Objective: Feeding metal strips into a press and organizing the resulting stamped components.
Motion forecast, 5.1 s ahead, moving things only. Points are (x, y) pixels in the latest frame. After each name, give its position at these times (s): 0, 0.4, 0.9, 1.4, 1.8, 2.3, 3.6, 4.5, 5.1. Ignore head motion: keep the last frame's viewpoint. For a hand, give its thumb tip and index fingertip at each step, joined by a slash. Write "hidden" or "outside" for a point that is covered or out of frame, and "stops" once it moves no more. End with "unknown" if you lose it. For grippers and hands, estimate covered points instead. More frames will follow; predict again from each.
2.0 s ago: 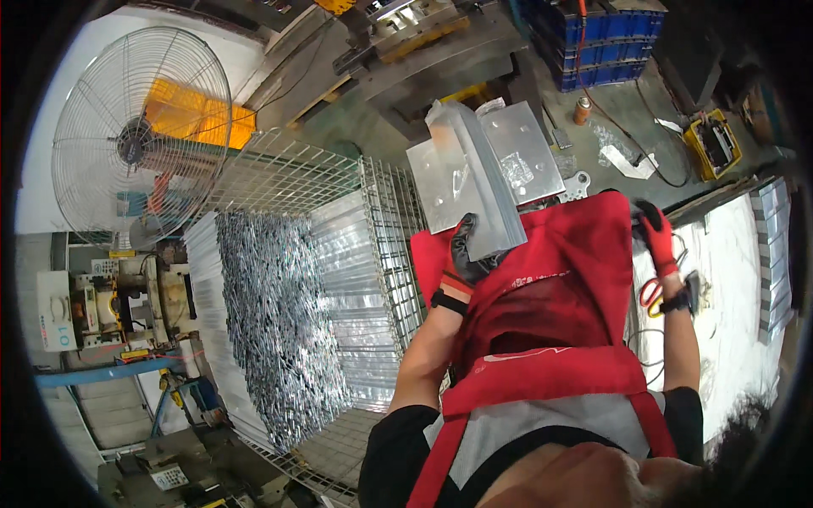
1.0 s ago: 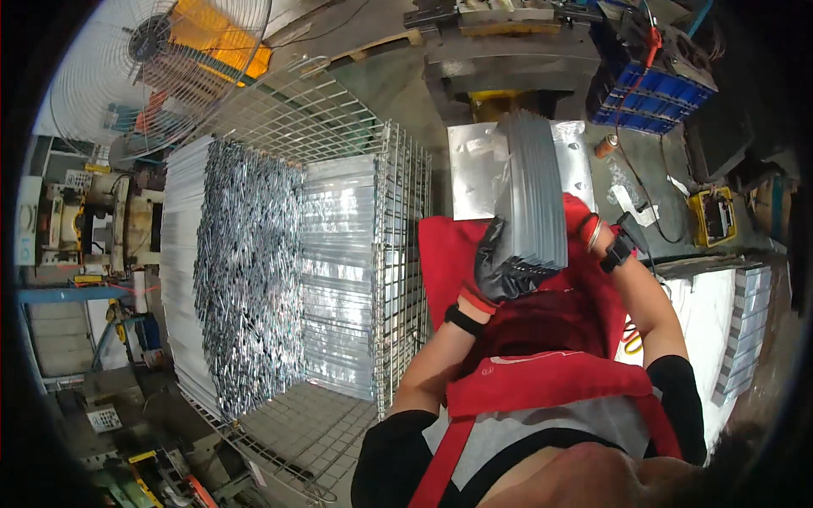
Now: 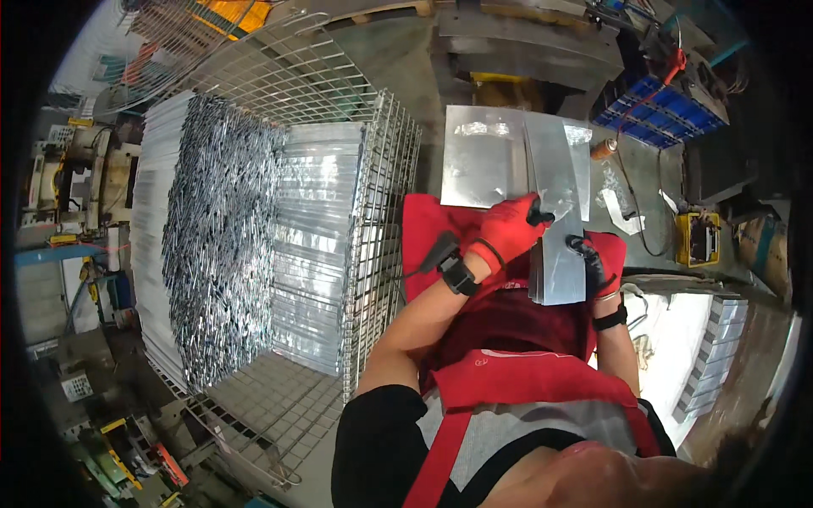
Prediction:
stack of metal strips: (555, 210) (567, 216) (568, 219) (558, 172) (533, 170) (521, 175) (545, 191) (507, 173) (520, 177)
clear plastic wrap: (533, 171) (496, 101) (519, 110) (528, 119) (488, 134) hidden hidden hidden hidden
left hand: (548, 220)/(535, 202) (504, 113)/(497, 102) (499, 106)/(488, 102) (534, 177)/(528, 170) (501, 177)/(490, 168) (487, 186)/(484, 180) (495, 191)/(492, 183) (461, 231)/(460, 211) (489, 230)/(498, 224)
right hand: (581, 247)/(570, 239) (590, 260)/(583, 251) (594, 265)/(586, 255) (573, 205)/(574, 177) (552, 215)/(572, 183) (568, 236)/(593, 185) (610, 447)/(618, 456) (585, 242)/(597, 228) (563, 240)/(551, 226)

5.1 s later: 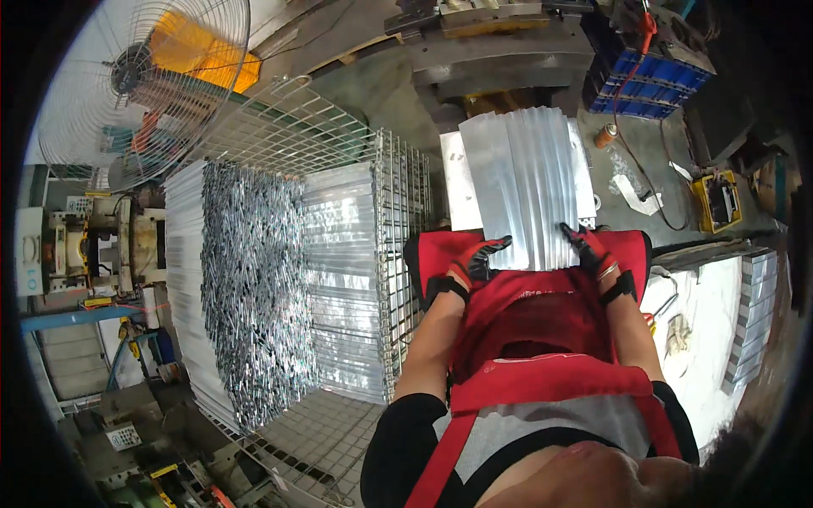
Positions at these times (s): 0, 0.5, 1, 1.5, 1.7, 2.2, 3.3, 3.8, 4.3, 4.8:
stack of metal strips: (523, 188) (532, 170) (528, 183) (524, 188) (518, 193) (521, 185) (527, 181) (536, 175) stops
flat metal strip: hidden hidden hidden hidden hidden hidden hidden (532, 123) (518, 75) (513, 65)
left hand: (501, 247)/(510, 239) (504, 250)/(516, 240) (510, 263)/(515, 240) (512, 243)/(484, 232) (504, 246)/(473, 227) (501, 242)/(476, 224) (496, 223)/(491, 227) (518, 173)/(525, 164) (515, 117)/(541, 125) (515, 113)/(529, 116)
right hand: (576, 240)/(562, 229) (574, 230)/(576, 209) (568, 235)/(562, 224) (558, 238)/(586, 225) (566, 218)/(595, 194) (544, 219)/(570, 176) (562, 205)/(581, 169) (541, 126)/(550, 138) (525, 67)/(528, 76) (523, 59)/(520, 63)

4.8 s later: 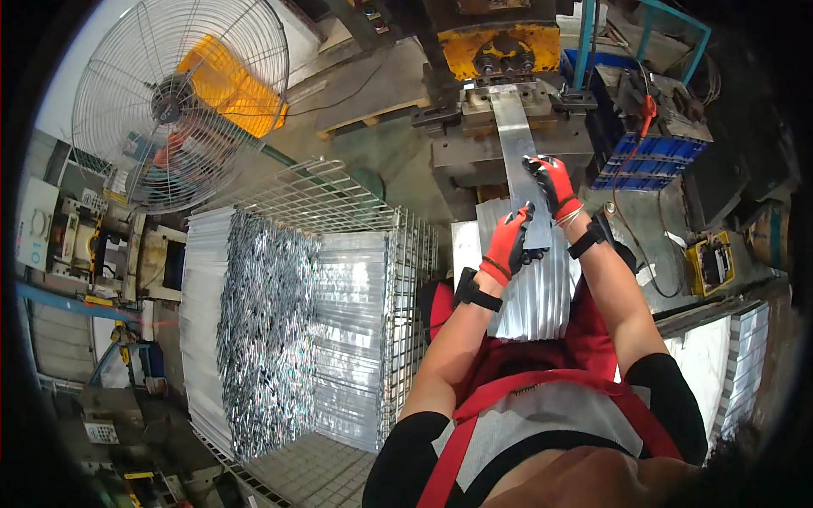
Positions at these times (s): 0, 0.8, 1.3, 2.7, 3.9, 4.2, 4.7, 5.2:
flat metal strip: (521, 165) (524, 176) (523, 203) (519, 170) (516, 173) (499, 214) (458, 279) (464, 267)
left hand: (518, 209)/(530, 211) (526, 212)/(533, 216) (501, 260)/(494, 254) (522, 207)/(546, 224) (524, 206)/(545, 219) (503, 226)/(511, 224) (472, 290)/(452, 285) (528, 306)/(495, 276)
right hand: (530, 161)/(527, 164) (530, 160)/(530, 166) (541, 210)/(544, 167) (531, 151)/(522, 151) (526, 149)/(523, 151) (520, 186)/(517, 186) (508, 292)/(500, 270) (537, 274)/(530, 256)

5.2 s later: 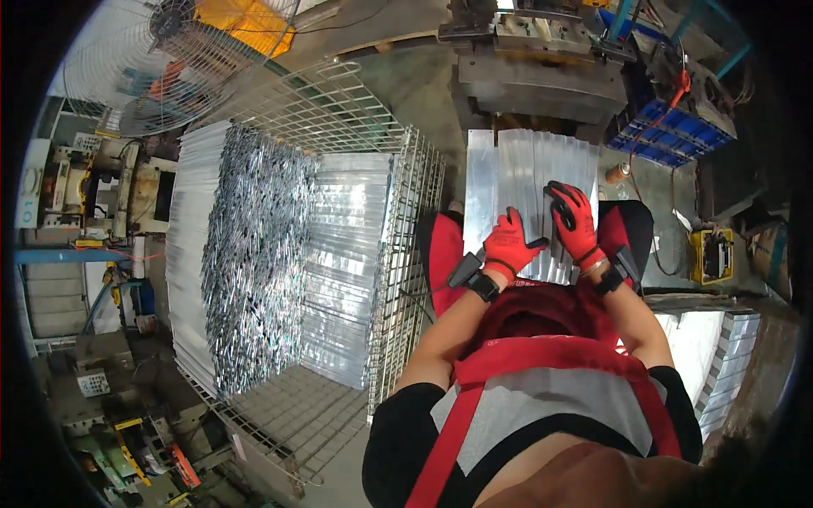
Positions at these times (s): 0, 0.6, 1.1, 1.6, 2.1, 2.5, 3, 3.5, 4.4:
flat metal strip: hidden (547, 187) (570, 169) (563, 112) (550, 101) (552, 101) (553, 112) (570, 138) (552, 102)
left hand: (540, 246)/(509, 208) (527, 230)/(529, 210) (546, 199)/(553, 193) (562, 163)/(584, 188) (550, 139)/(567, 151) (549, 139)/(564, 149) (543, 165)/(550, 183) (499, 140)/(477, 113) (550, 133)/(570, 149)
right hand: (555, 212)/(551, 190) (556, 185)/(553, 174) (577, 150)/(579, 164) (569, 93)/(564, 95) (561, 80)/(549, 79) (560, 79)/(551, 78) (559, 98)/(573, 82) (575, 132)/(578, 124) (562, 77)/(551, 75)

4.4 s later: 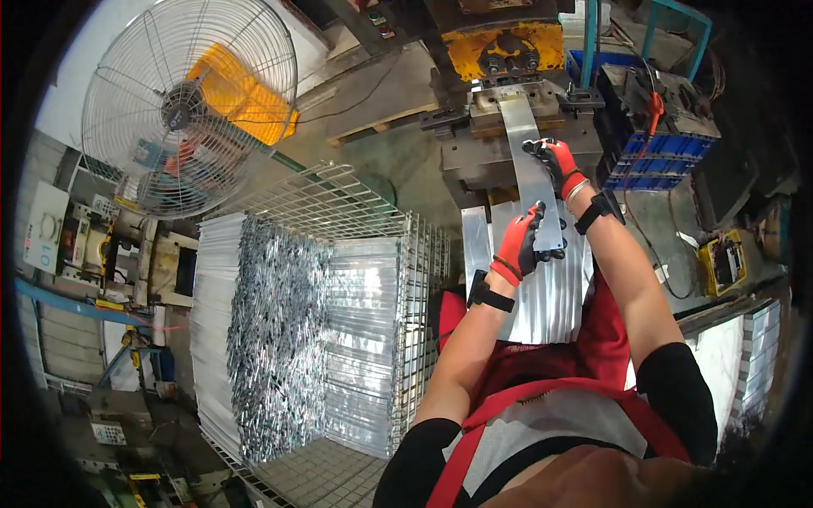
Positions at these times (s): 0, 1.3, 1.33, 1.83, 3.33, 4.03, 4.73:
flat metal strip: (530, 171) (478, 261) stops
left hand: (530, 205)/(551, 216) (505, 306)/(473, 302) (501, 305)/(468, 301) (525, 306)/(501, 295) (534, 211)/(554, 217) (533, 211)/(551, 217) (529, 214)/(554, 229)
right hand: (535, 144)/(526, 144) (562, 248)/(546, 248) (563, 250)/(548, 249) (565, 256)/(551, 256) (535, 148)/(527, 147) (534, 148)/(526, 148) (559, 189)/(544, 151)

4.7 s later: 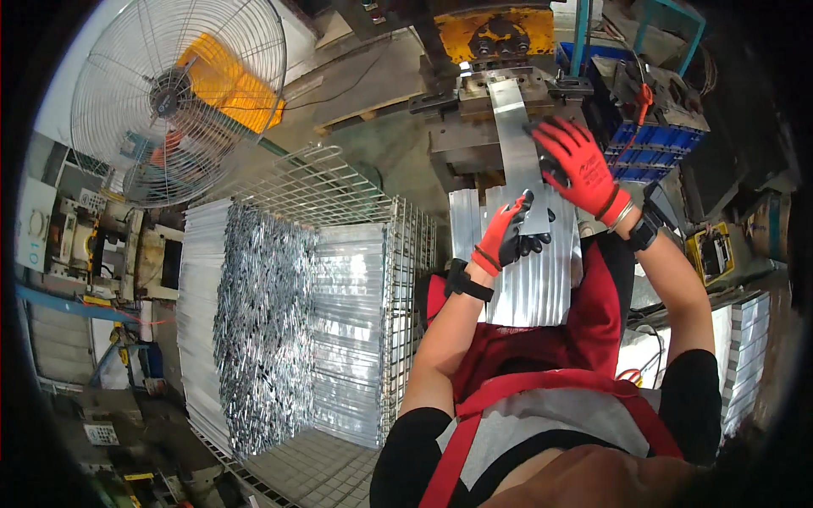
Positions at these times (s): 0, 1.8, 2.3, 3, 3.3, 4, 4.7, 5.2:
flat metal strip: (520, 155) (518, 152) (520, 153) (532, 202) (477, 245) (468, 249) stops
left hand: (519, 194)/(544, 210) (522, 194)/(540, 200) (519, 192)/(534, 194) (527, 243)/(526, 244) (477, 276)/(472, 276) (516, 292)/(491, 278) (534, 308)/(505, 275) (524, 308)/(506, 281)
right hand: (550, 169)/(535, 131) (526, 133)/(517, 135) (526, 133)/(517, 133) (542, 194)/(538, 191) (548, 238)/(539, 231) (557, 248)/(548, 243) (539, 260)/(537, 246) (549, 257)/(544, 243)

